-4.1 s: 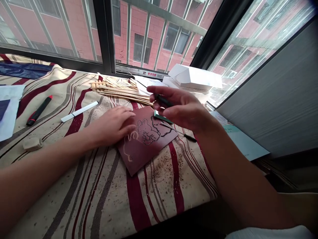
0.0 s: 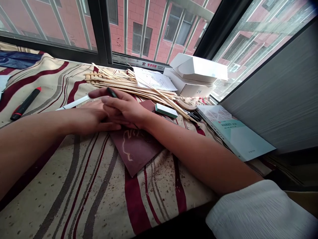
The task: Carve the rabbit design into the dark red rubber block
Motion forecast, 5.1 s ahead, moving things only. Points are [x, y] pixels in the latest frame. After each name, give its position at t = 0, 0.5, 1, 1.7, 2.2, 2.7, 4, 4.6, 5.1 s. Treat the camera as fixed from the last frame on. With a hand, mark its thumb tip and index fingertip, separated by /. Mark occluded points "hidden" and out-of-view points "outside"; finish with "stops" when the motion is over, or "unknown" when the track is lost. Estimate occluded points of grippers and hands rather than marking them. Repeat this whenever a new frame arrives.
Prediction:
black-handled thin metal file: [113, 95] [169, 86] [177, 138] [166, 152] [164, 151] [161, 151] [169, 122] [179, 123] hidden
gray-handled carving knife: hidden hidden hidden [114, 102] [114, 102] [114, 102] [114, 102] [114, 102] [118, 93]
left hand: [122, 123]/[117, 123] [139, 125]/[135, 108] [133, 121]/[135, 111] [134, 124]/[136, 114] [133, 124]/[136, 114] [135, 123]/[136, 114] [132, 127]/[140, 125] [103, 106]/[100, 104] [111, 93]/[110, 96]
right hand: [99, 94]/[94, 98] [174, 32]/[161, 74] [178, 140]/[173, 138] [174, 158]/[161, 152] [174, 158]/[161, 152] [170, 159]/[158, 151] [174, 127]/[165, 121] [183, 122]/[177, 116] [164, 112]/[150, 102]

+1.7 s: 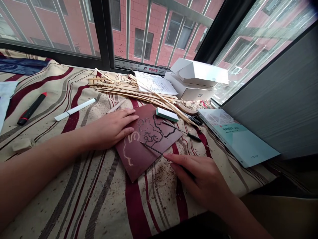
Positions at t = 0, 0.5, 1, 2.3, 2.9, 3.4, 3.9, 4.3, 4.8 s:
black-handled thin metal file: [166, 157] [164, 157] [162, 156] [169, 127] [180, 127] hidden hidden hidden hidden
gray-handled carving knife: [116, 106] [116, 106] [116, 106] [116, 106] [116, 106] [120, 99] [150, 115] [136, 112] [140, 112]
left hand: [135, 128]/[137, 118] [134, 128]/[137, 118] [136, 128]/[137, 118] [132, 132]/[141, 130] [104, 110]/[102, 109] [113, 99]/[112, 101] [122, 106]/[124, 104] [130, 124]/[132, 122] [130, 125]/[131, 124]
right hand: [175, 164]/[161, 157] [174, 163]/[161, 157] [170, 164]/[159, 156] [175, 132]/[166, 126] [183, 127]/[177, 120] [164, 118]/[151, 107] [136, 72]/[126, 79] [110, 65]/[115, 94] [120, 84]/[124, 96]

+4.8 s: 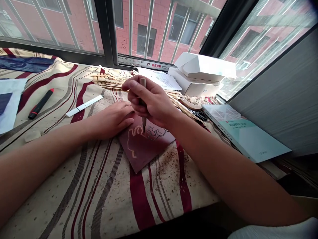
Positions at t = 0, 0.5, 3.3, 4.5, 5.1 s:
gray-handled carving knife: [144, 106] [147, 107] [132, 99] [145, 103] [138, 98]
left hand: [134, 119]/[134, 119] [135, 120]/[132, 122] [136, 120]/[136, 125] [135, 119]/[136, 122] [133, 120]/[133, 126]
right hand: [123, 77]/[128, 89] [135, 79]/[141, 86] [113, 83]/[126, 98] [124, 62]/[136, 93] [116, 72]/[131, 95]

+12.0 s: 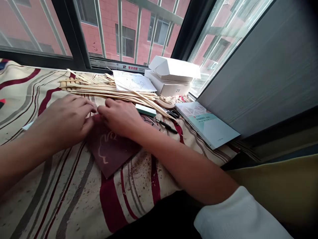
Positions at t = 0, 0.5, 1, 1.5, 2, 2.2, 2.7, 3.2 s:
black-handled thin metal file: [162, 123] [162, 123] [166, 121] [151, 151] [137, 152] stops
gray-handled carving knife: [95, 110] [102, 121] [100, 128] hidden hidden hidden hidden hidden
left hand: [97, 116]/[97, 112] [89, 120]/[103, 117] [99, 126]/[108, 122] [99, 127]/[109, 124] stops
right hand: [99, 115]/[101, 113] [153, 114]/[154, 113] [171, 122]/[165, 121] [160, 153]/[150, 141] [150, 160]/[138, 149] [152, 159]/[137, 147] [148, 154]/[135, 146] [150, 156]/[135, 147]

